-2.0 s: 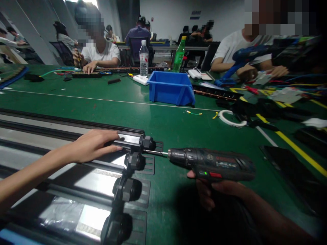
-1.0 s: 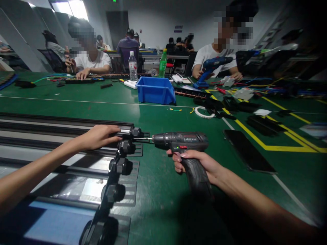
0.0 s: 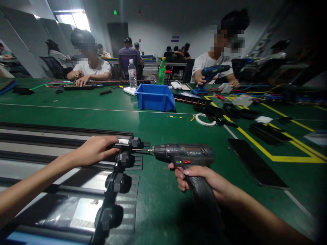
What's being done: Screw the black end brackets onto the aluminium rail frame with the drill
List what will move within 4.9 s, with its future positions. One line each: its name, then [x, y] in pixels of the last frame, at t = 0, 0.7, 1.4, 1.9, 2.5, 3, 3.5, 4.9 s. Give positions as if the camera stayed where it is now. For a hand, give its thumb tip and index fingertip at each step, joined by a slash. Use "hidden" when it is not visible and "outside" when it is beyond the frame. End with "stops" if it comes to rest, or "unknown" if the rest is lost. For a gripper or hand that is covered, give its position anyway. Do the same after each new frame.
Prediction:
black and red cordless drill: [190, 161] [188, 158] [188, 158] [188, 158] [189, 159] [195, 153] [194, 152] [180, 142]
left hand: [119, 150]/[116, 150] [119, 149]/[120, 148] [119, 149]/[121, 145] [118, 149]/[121, 145] [120, 150]/[118, 149] [119, 150]/[117, 149] [120, 149]/[119, 147] [118, 151]/[125, 144]
right hand: [185, 172]/[172, 167] [186, 169]/[173, 165] [185, 168]/[171, 165] [185, 168]/[170, 161] [186, 173]/[174, 168] [193, 153]/[178, 151] [190, 147]/[180, 146] [176, 140]/[171, 148]

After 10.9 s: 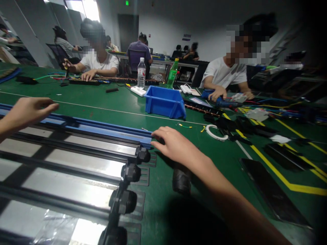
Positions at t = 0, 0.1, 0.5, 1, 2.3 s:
left hand: [61, 108]/[56, 106] [70, 115]/[69, 113] [78, 125]/[74, 128] [76, 127]/[73, 127] [68, 125]/[64, 125]
right hand: [152, 143]/[151, 140] [151, 150]/[153, 149] [142, 160]/[149, 160] [137, 159]/[142, 159] [146, 149]/[139, 148]

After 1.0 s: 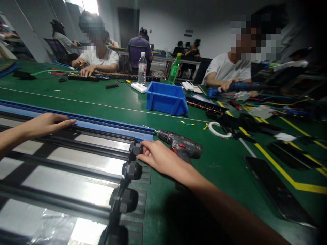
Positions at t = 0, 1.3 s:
blue aluminium rail: [79, 123] [73, 122]
left hand: [75, 123]/[72, 123] [67, 121]/[62, 121]
right hand: [139, 156]/[144, 156] [147, 146]/[141, 146]

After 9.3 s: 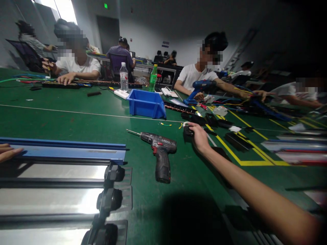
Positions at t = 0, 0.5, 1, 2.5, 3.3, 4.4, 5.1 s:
black end bracket: [189, 133] [189, 134] [149, 131] [128, 152] [130, 155] hidden hidden
right hand: [188, 123]/[188, 122] [195, 122]/[195, 121] [151, 121]/[145, 123] [133, 158]/[130, 148] [178, 127]/[180, 129] [131, 157]/[126, 140] [129, 151]/[128, 143]

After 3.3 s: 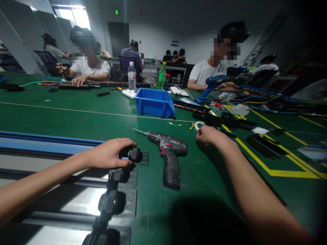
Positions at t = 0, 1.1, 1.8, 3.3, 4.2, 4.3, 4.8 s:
black and red cordless drill: [169, 150] [169, 150] [169, 150] [173, 151] [190, 142] [189, 144] [183, 147]
left hand: [130, 161]/[137, 147] [130, 155]/[138, 156] [129, 155]/[132, 154] [116, 129]/[114, 133] [133, 125]/[130, 130] [136, 123]/[133, 129] [136, 127]/[134, 131]
right hand: [189, 127]/[192, 129] [136, 157]/[131, 139] [134, 151]/[133, 142] [172, 154]/[178, 165] [194, 134]/[180, 142] [190, 136]/[181, 143] [184, 140]/[173, 149]

